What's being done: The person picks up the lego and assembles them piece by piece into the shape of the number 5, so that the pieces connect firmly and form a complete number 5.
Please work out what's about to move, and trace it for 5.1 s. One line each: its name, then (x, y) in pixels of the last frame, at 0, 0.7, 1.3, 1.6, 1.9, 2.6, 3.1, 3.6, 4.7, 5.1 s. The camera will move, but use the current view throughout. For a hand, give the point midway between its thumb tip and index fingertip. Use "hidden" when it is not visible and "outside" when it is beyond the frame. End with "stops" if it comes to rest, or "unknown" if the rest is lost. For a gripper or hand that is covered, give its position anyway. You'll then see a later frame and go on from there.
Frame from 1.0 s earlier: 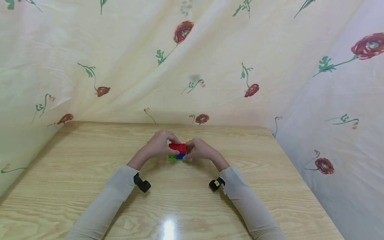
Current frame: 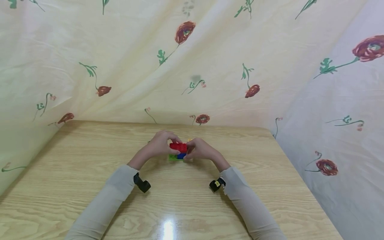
green square lego brick: hidden (153, 147) (153, 147) (152, 146) (152, 146) (153, 144) (155, 139) (162, 135) (172, 141) (173, 142)
left hand: (187, 149) (172, 138) (161, 145) (160, 146) (160, 147) (158, 145) (160, 140) (166, 137) (177, 143) (178, 144)

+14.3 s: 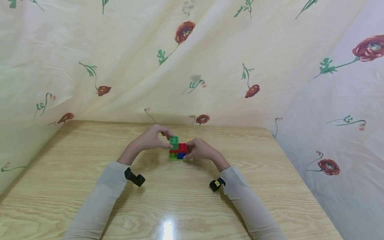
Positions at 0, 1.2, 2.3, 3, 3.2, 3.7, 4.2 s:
yellow flat lego brick: (190, 140) (190, 140) (194, 142) (195, 145) (195, 145) (197, 145) (196, 141)
right hand: (189, 156) (200, 141) (205, 144) (206, 147) (206, 147) (207, 147) (207, 143)

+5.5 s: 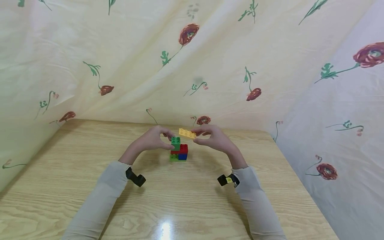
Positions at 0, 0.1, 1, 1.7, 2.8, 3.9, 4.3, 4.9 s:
yellow flat lego brick: (187, 134) (186, 135) (182, 137) stops
right hand: (198, 136) (197, 137) (193, 139) stops

